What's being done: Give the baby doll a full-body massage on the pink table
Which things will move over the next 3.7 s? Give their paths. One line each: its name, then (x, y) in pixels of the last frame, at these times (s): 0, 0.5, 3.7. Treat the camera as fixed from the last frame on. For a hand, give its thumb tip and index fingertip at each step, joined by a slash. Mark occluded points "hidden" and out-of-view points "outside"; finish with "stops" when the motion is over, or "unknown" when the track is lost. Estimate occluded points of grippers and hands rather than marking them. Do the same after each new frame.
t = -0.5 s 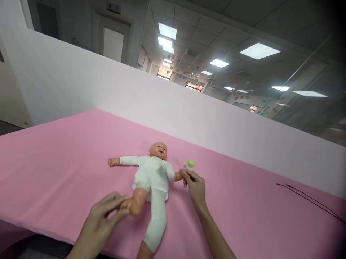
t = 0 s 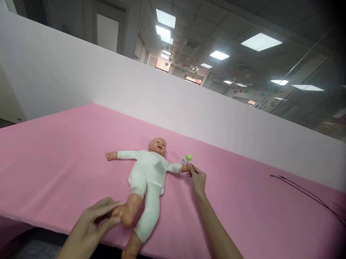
left hand: (121, 213)/(125, 212) (135, 181)/(135, 184) (149, 162)/(149, 158)
right hand: (188, 164)/(186, 169) (168, 169)/(166, 170) (173, 192)/(167, 185)

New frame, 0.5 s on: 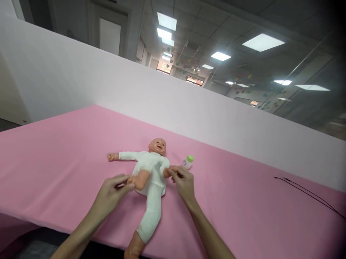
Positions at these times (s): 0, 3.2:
left hand: (136, 182)/(137, 185) (150, 162)/(151, 159)
right hand: (169, 170)/(167, 171) (174, 193)/(168, 185)

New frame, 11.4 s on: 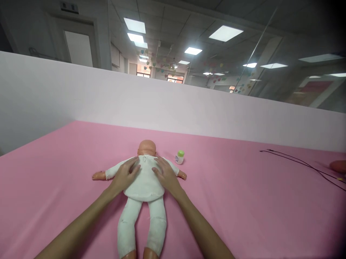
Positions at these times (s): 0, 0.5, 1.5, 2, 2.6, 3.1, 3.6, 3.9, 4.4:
left hand: (141, 167)/(141, 159) (131, 176)/(131, 167) (172, 144)/(179, 150) (157, 151)/(172, 155) (151, 158)/(163, 158) (140, 164)/(143, 164) (139, 166)/(142, 170) (141, 171)/(144, 176) (136, 179)/(140, 184)
right hand: (154, 168)/(154, 159) (165, 174)/(166, 166) (183, 155)/(180, 151) (159, 163)/(163, 150) (147, 169)/(147, 155) (149, 163)/(148, 161) (152, 167)/(149, 170) (151, 170)/(148, 175) (150, 180)/(148, 185)

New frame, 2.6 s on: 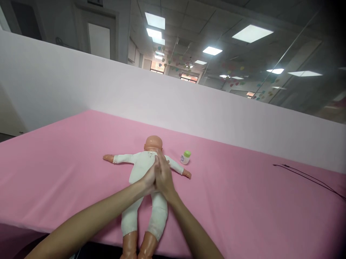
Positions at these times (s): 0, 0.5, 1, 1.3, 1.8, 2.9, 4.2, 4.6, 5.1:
left hand: (159, 153)/(169, 155) (146, 158)/(148, 158) (145, 160)/(147, 164) (147, 165)/(149, 170) (141, 171)/(144, 176) (147, 160)/(148, 161) (140, 172)/(141, 178) (140, 173)/(140, 179) (139, 185)/(140, 192)
right hand: (154, 163)/(155, 150) (155, 158)/(154, 157) (157, 163)/(154, 165) (155, 165)/(152, 170) (155, 174)/(151, 179) (157, 166)/(155, 164) (155, 176)/(153, 179) (155, 175)/(152, 180) (155, 186)/(150, 189)

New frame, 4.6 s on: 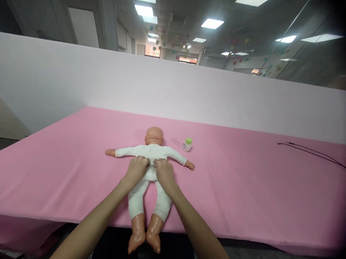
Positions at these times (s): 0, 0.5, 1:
left hand: (144, 163)/(145, 170) (144, 175)/(146, 181) (157, 140)/(150, 130)
right hand: (159, 164)/(156, 169) (159, 174)/(155, 177) (171, 158)/(161, 158)

